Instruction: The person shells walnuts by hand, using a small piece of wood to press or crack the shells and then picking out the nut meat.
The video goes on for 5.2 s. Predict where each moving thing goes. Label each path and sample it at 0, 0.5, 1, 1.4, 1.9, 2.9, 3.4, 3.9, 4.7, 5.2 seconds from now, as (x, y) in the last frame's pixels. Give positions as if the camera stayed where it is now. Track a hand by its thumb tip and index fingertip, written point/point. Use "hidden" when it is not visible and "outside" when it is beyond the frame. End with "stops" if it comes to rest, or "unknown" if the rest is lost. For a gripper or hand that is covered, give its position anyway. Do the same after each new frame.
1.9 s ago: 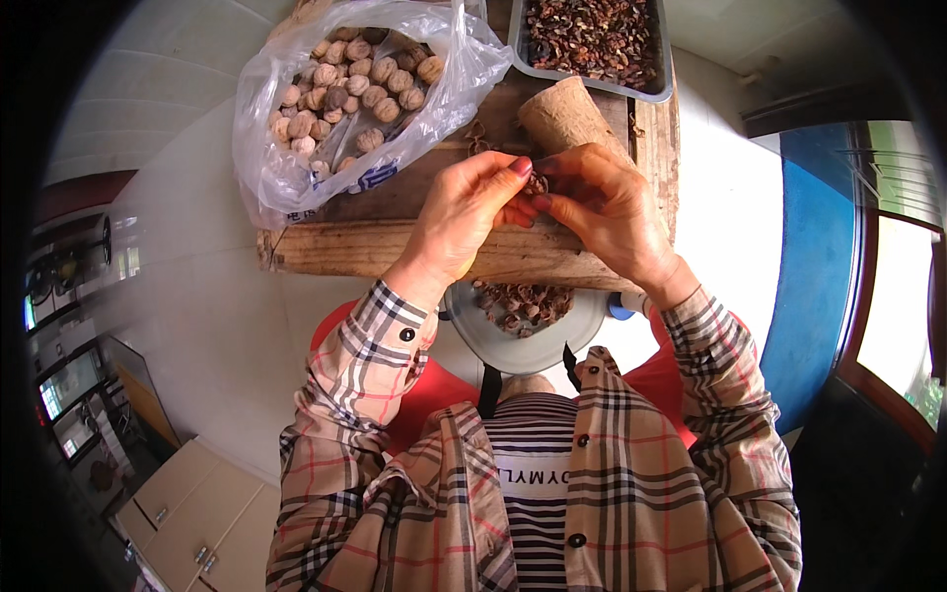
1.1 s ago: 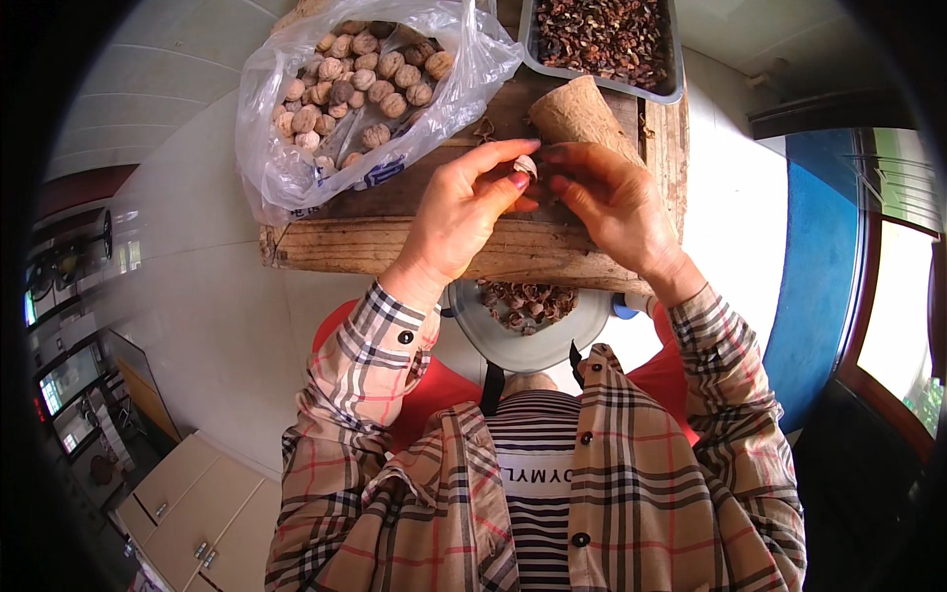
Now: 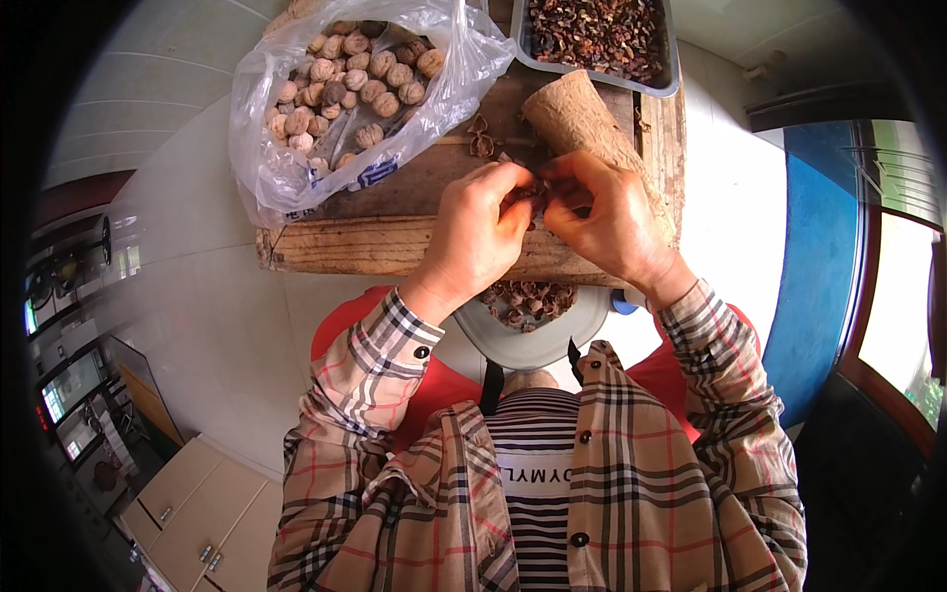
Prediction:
cracked walnut piece: (537, 188) (530, 182) (533, 181) (532, 186) (523, 184) (524, 167) (529, 164) (501, 162) (507, 158) (511, 162)
left hand: (518, 193)/(527, 181) (527, 187)/(535, 179) (523, 188)/(533, 176) (517, 190)/(529, 178) (511, 189)/(523, 177) (522, 171)/(515, 162) (505, 171)/(514, 160) (484, 171)/(497, 138) (492, 168)/(506, 140) (504, 176)/(507, 156)
right hand: (555, 199)/(554, 169) (551, 212)/(543, 170) (548, 205)/(547, 175) (548, 211)/(544, 178) (540, 205)/(538, 172) (535, 188)/(536, 153) (552, 179)/(532, 161) (537, 165)/(538, 140) (532, 184)/(539, 159) (537, 187)/(540, 168)

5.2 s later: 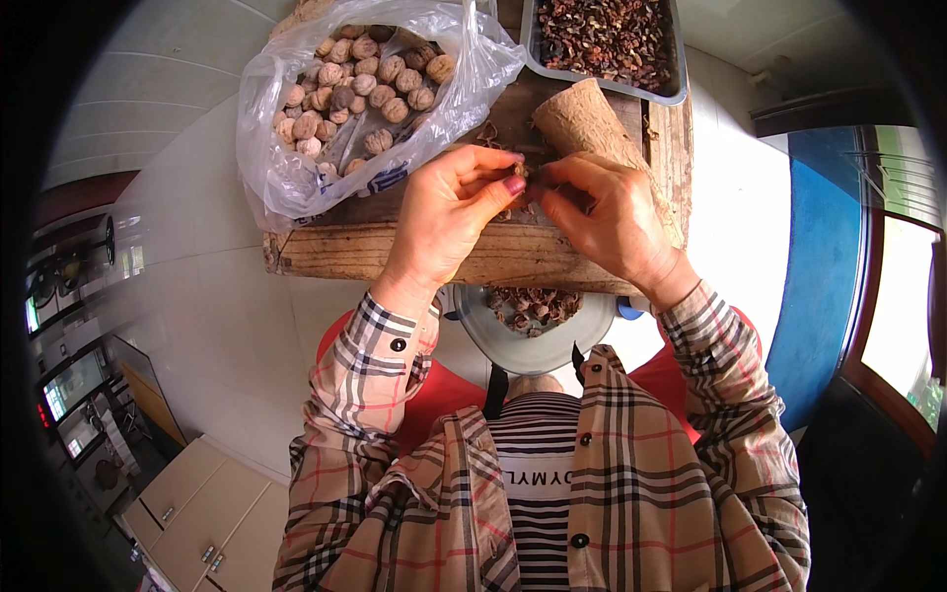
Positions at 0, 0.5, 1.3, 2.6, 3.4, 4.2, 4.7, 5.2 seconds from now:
short wooden log: (593, 136) (593, 136) (593, 136) (593, 136) (593, 136) (593, 136) (601, 160) (704, 179)
round brown walnut: hidden hidden hidden hidden hidden hidden (484, 177) (520, 139)
loose walnut shell fragments: (511, 210) (511, 210) (511, 210) (511, 210) (511, 210) (511, 210) (511, 210) (555, 154)
left hand: (515, 184)/(518, 164) (521, 192)/(524, 173) (493, 175)/(508, 154) (487, 167)/(507, 146) (505, 187)/(508, 156) (382, 144)/(370, 130) (497, 180)/(473, 164) (538, 143)/(514, 119)
right hand: (548, 195)/(551, 177) (544, 203)/(555, 194) (551, 178)/(552, 163) (559, 171)/(561, 159) (535, 190)/(539, 158) (603, 128)/(624, 92) (599, 202)/(645, 131) (681, 198)/(717, 164)

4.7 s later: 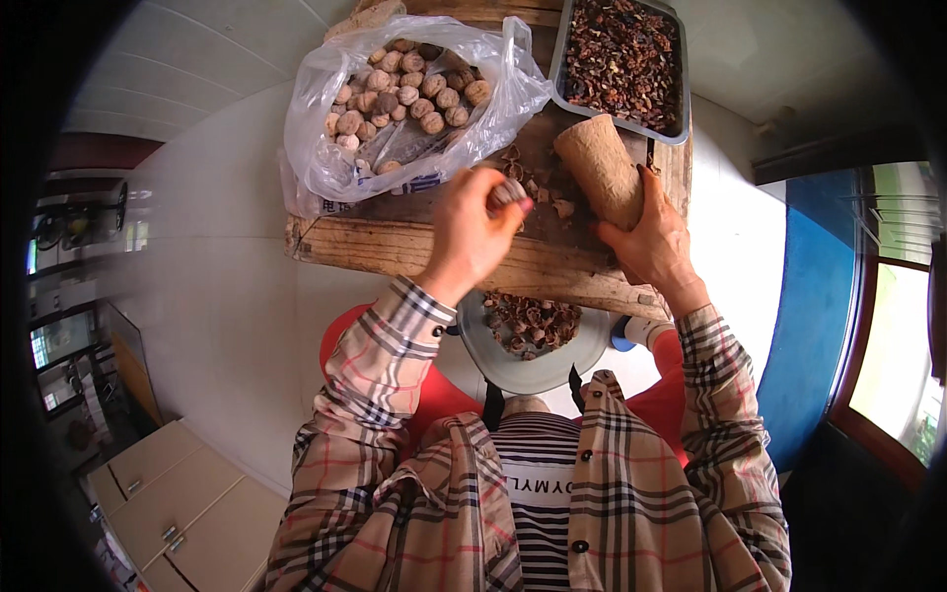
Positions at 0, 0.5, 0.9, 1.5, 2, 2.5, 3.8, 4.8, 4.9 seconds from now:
short wooden log: (613, 185) (695, 207) (713, 218) (731, 214) (721, 208) (707, 216) (608, 219) (615, 211) (629, 194)
round brown walnut: (507, 194) (541, 166) (598, 211) (594, 322) (640, 191) (607, 305) (557, 209) stops
loose walnut shell fragments: (540, 189) (572, 180) hidden hidden hidden hidden hidden hidden hidden
left hand: (518, 198)/(499, 181) (556, 171)/(538, 147) (610, 227)/(608, 196) (606, 333)/(613, 304) (650, 201)/(646, 168) (609, 318)/(624, 282) (566, 220)/(552, 200) stops
right hand: (605, 228)/(650, 169) (678, 228)/(712, 201) (698, 238)/(726, 213) (719, 229)/(730, 209) (706, 232)/(724, 211) (689, 232)/(709, 207) (596, 258)/(645, 200) (604, 244)/(652, 191) (603, 243)/(656, 181)

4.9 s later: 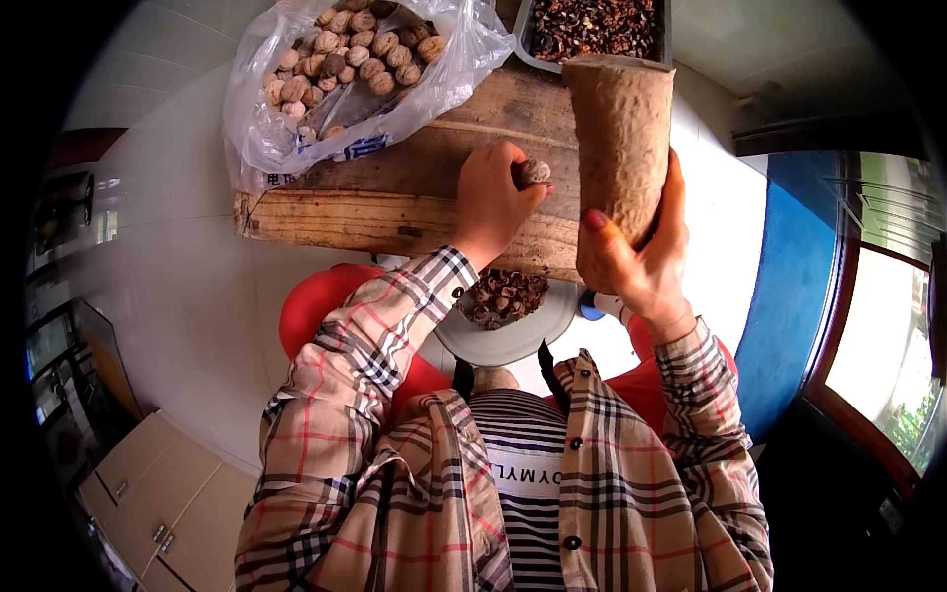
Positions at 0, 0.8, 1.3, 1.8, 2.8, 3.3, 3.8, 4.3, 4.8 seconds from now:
short wooden log: (618, 163) (576, 179) (600, 173) (599, 183) (626, 143) stops
round brown walnut: (533, 173) (528, 176) (533, 179) (536, 179) (539, 168) (529, 175) (528, 174) (526, 161) (517, 159)
left hand: (545, 188)/(524, 167) (544, 192)/(527, 170) (540, 193)/(524, 172) (539, 193)/(526, 166) (521, 190)/(535, 147) (516, 197)/(525, 157) (514, 197)/(526, 153) (507, 178)/(505, 145) (494, 169)/(503, 152)
right hand: (586, 216)/(647, 149) (567, 225)/(623, 156) (582, 217)/(638, 157) (585, 215)/(638, 163) (549, 187)/(548, 148) (538, 185)/(529, 159) (554, 176)/(534, 162) (552, 170)/(536, 148) (536, 174)/(538, 147)

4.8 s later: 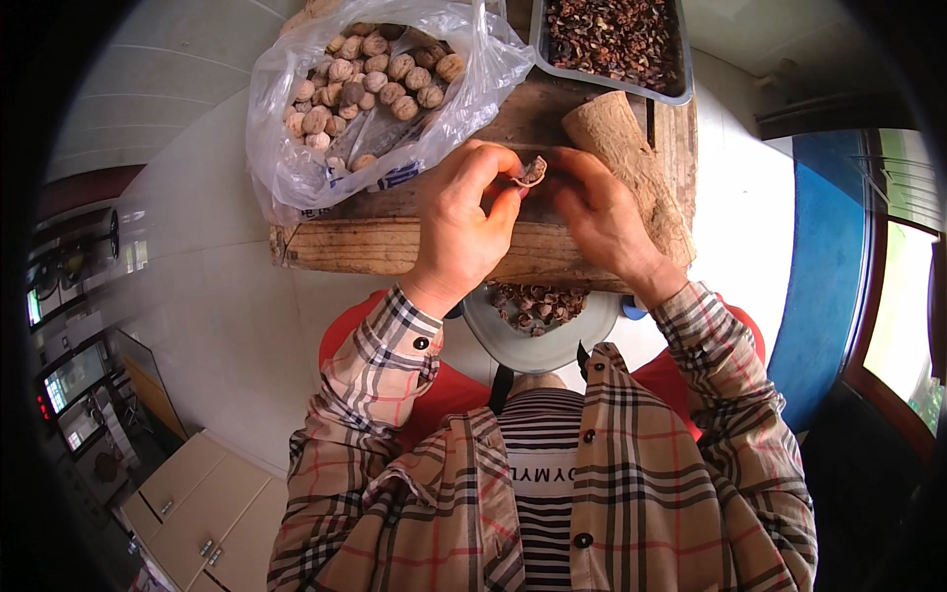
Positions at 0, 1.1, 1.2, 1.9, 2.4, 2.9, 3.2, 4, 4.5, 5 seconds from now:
round brown walnut: (530, 173) (558, 178) (559, 181) (546, 176) (546, 175) (543, 166) (544, 172) (553, 163) (561, 167) (551, 161)
left hand: (509, 185)/(514, 168) (538, 195)/(548, 169) (541, 197)/(553, 174) (535, 166)/(534, 158) (530, 146)/(536, 168) (527, 139)/(532, 158) (536, 150)/(539, 162) (532, 157)/(550, 153) (546, 166)/(554, 160) (538, 155)/(534, 162)
right hand: (552, 185)/(552, 157) (568, 179)/(562, 166) (570, 180)/(564, 166) (563, 181)/(553, 171) (575, 172)/(560, 174) (558, 176)/(556, 150) (564, 184)/(559, 162) (577, 173)/(575, 163) (585, 159)/(566, 175) (576, 167)/(560, 164)

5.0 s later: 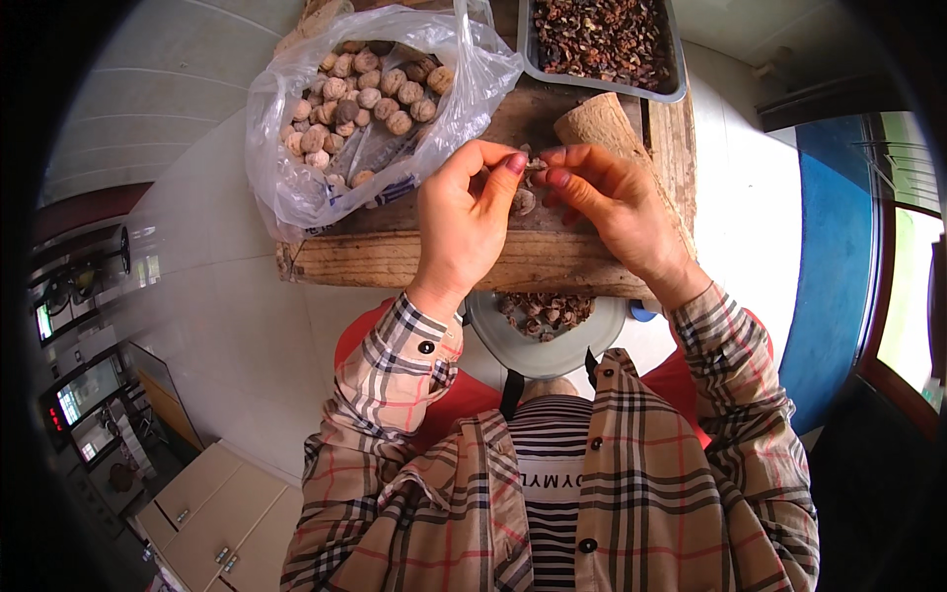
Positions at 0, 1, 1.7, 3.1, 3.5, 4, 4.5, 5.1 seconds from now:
round brown walnut: (534, 166) (534, 176) hidden (534, 181) (523, 177) (525, 180) (529, 187) (527, 201)
left hand: (520, 161)/(518, 168) (524, 168)/(513, 177) (503, 195)/(494, 185) (529, 204)/(529, 159) (524, 193)/(529, 162) (534, 195)/(531, 172) (537, 210)/(539, 164) (538, 214)/(550, 178)
right hand: (559, 170)/(545, 168) (548, 191)/(539, 168) (609, 105)/(578, 114) (554, 188)/(548, 167) (572, 153)/(546, 181) (562, 158)/(543, 184) (544, 186)/(537, 182) (548, 201)/(541, 180)

